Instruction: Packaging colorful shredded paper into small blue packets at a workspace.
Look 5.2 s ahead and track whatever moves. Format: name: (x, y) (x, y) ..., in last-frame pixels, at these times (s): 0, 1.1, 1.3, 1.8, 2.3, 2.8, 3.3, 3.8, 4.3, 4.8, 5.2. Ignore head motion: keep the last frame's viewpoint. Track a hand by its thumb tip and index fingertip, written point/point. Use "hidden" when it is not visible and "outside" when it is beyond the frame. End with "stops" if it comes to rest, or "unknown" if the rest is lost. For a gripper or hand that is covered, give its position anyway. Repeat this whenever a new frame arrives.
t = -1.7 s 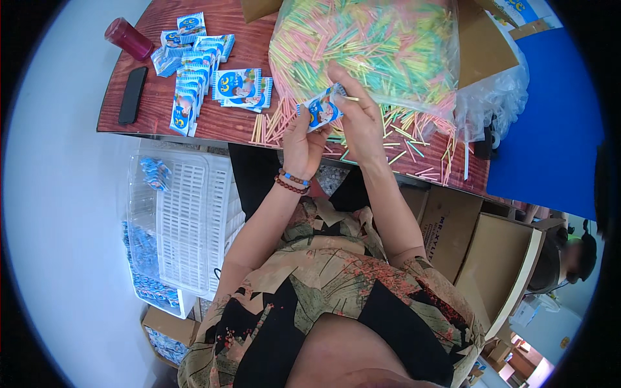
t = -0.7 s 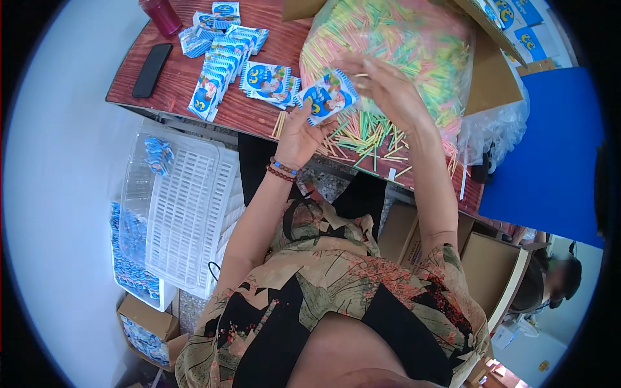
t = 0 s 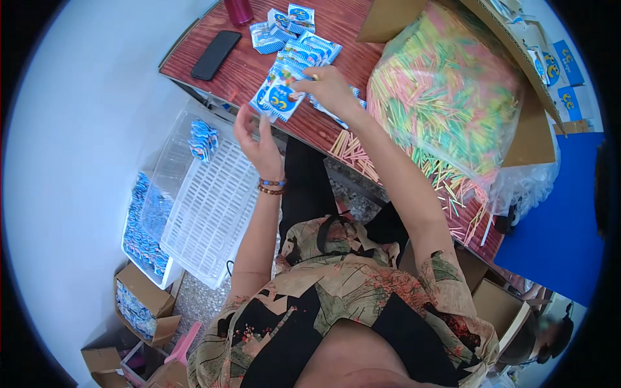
small blue printed packet: hidden (335, 95) (334, 83) (382, 157) (381, 167) (379, 162) (367, 178) (314, 160) (320, 161) stops
left hand: (265, 116)/(251, 108) (323, 91)/(315, 69) (322, 85)/(315, 73) (369, 144)/(374, 141) (366, 158)/(371, 156) (354, 149)/(362, 154) (345, 164)/(354, 170) (290, 158)/(303, 162) (297, 157)/(308, 163) (303, 158)/(312, 164) (303, 159)/(312, 164)
right hand: (295, 87)/(298, 83) (396, 148)/(395, 147) (405, 152)/(408, 147) (397, 159)/(392, 156) (391, 173)/(386, 167) (398, 180)/(405, 165) (377, 191)/(379, 182) (369, 175)/(380, 150) (397, 183)/(409, 156) (396, 169)/(404, 153) (404, 162)/(406, 155)

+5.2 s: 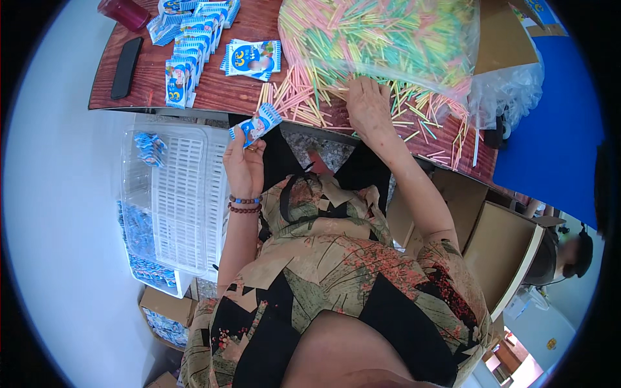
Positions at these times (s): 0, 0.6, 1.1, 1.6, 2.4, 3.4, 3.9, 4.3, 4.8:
small blue printed packet: (255, 125) (259, 123) (260, 121) (328, 100) (329, 96) (288, 87) (292, 89) (302, 99) (299, 105)
bunch of colorful paper sticks: (340, 89) (391, 97) (393, 100) (404, 86) (381, 91) hidden hidden hidden hidden
yellow paper stick: hidden hidden hidden hidden hidden hidden (405, 139) (397, 119) (328, 79)
left hand: (235, 131)/(246, 133) (237, 127)/(250, 129) (238, 126)/(251, 126) (297, 99)/(311, 100) (305, 94)/(323, 93) (275, 91)/(282, 78) (276, 93)/(284, 82) (283, 99)/(295, 86) (279, 104)/(291, 91)
right hand: (351, 96)/(352, 86) (380, 95)/(380, 92) (384, 99)/(381, 97) (417, 82)/(416, 77) (386, 90)/(384, 83) (304, 82)/(299, 78) (412, 142)/(411, 135) (407, 130)/(406, 125) (346, 81)/(342, 74)

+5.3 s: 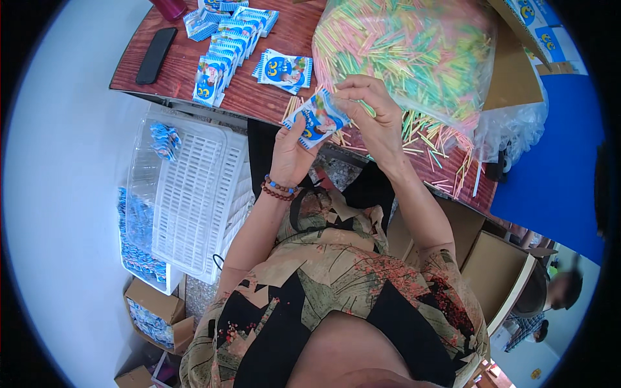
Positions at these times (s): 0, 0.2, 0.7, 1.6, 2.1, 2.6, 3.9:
small blue printed packet: (316, 118) (315, 115) (288, 111) (229, 64) hidden hidden hidden
stack of blue packets: (226, 51) (226, 51) (226, 51) (236, 42) (223, 52) (210, 71) (161, 127)
left hand: (301, 116)/(313, 105) (298, 114)/(310, 103) (276, 113)/(285, 102) (242, 71)/(205, 57) (245, 69)/(195, 56) (239, 86)/(193, 67) (196, 125)/(158, 120)
right hand: (346, 103)/(343, 94) (341, 103)/(337, 94) (302, 100)/(300, 90) (243, 18)/(262, 12) (227, 40)/(233, 35) (217, 52)/(214, 49) (179, 128)/(171, 106)

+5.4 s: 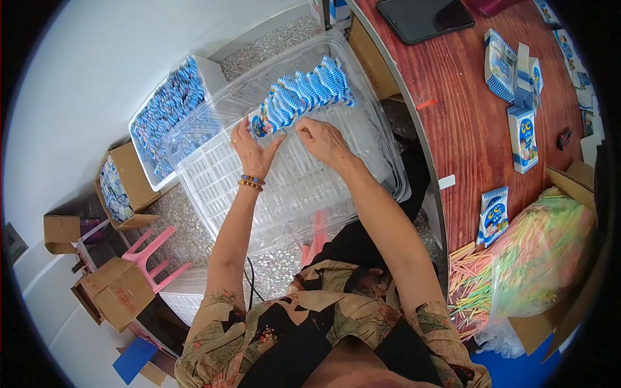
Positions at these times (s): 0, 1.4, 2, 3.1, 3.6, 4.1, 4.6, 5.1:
small blue printed packet: (494, 214) (494, 214) (494, 214) (523, 210) (464, 298) (451, 298) (450, 296) (449, 293)
stack of blue packets: (283, 105) (284, 92) (307, 122) stops
left hand: (283, 137)/(246, 117) (273, 132)/(246, 113) (443, 243)/(449, 237) (515, 206)/(523, 198) (471, 290)/(476, 285) (454, 292)/(458, 286) (455, 292)/(458, 287) (454, 279)/(452, 282)
right hand: (306, 135)/(300, 126) (393, 203)/(398, 182) (414, 286)/(421, 281) (443, 306)/(446, 300) (470, 303)/(471, 295) (453, 303)/(454, 296) (453, 300)/(452, 299) (461, 319)/(463, 311)

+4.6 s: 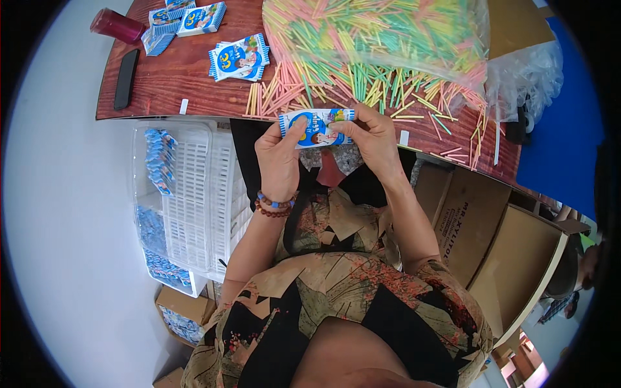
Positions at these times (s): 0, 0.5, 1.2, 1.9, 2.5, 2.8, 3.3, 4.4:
small blue printed packet: (316, 128) (306, 128) (277, 140) (258, 144) (263, 141) (272, 129) (289, 112) (330, 102)
bunch of pink paper sticks: hidden hidden (273, 104) (290, 101) (282, 93) (292, 71) (373, 89) (366, 88)
left hand: (301, 121)/(305, 115) (281, 118)/(294, 120) (249, 140)/(263, 143) (238, 145)/(249, 146) (242, 142)/(254, 144) (247, 130)/(261, 133) (262, 114)/(278, 117) (302, 95)/(318, 92)
right hand: (334, 125)/(338, 125) (344, 123)/(346, 115) (290, 101)/(257, 93) (313, 103)/(283, 91) (292, 88)/(288, 83) (291, 80)/(290, 74) (365, 89)/(364, 84) (372, 89)/(364, 65)

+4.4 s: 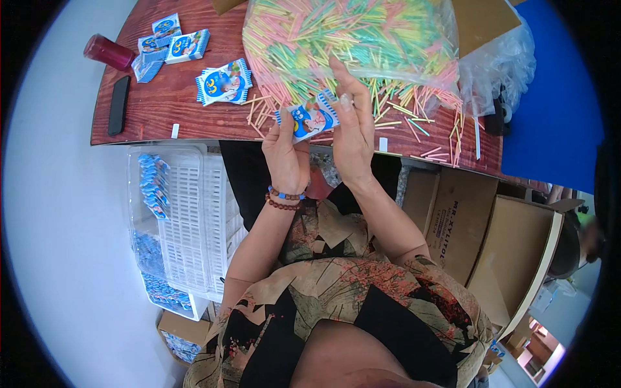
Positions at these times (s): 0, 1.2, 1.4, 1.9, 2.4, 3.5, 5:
small blue printed packet: (310, 117) (288, 117) (288, 117) (288, 117) (289, 115) (297, 108) (218, 90)
few colorful paper sticks: hidden hidden hidden (329, 114) (350, 87) hidden hidden
left hand: (283, 113)/(297, 109) (264, 118)/(276, 115) (264, 119)/(277, 114) (262, 119)/(275, 114) (265, 117)/(277, 111) (270, 111)/(287, 100) (208, 100)/(209, 90)
right hand: (344, 101)/(335, 79) (355, 113)/(353, 107) (353, 111)/(348, 104) (344, 120)/(339, 114) (350, 95)/(348, 92) (311, 90)/(299, 70) (228, 77)/(228, 77)

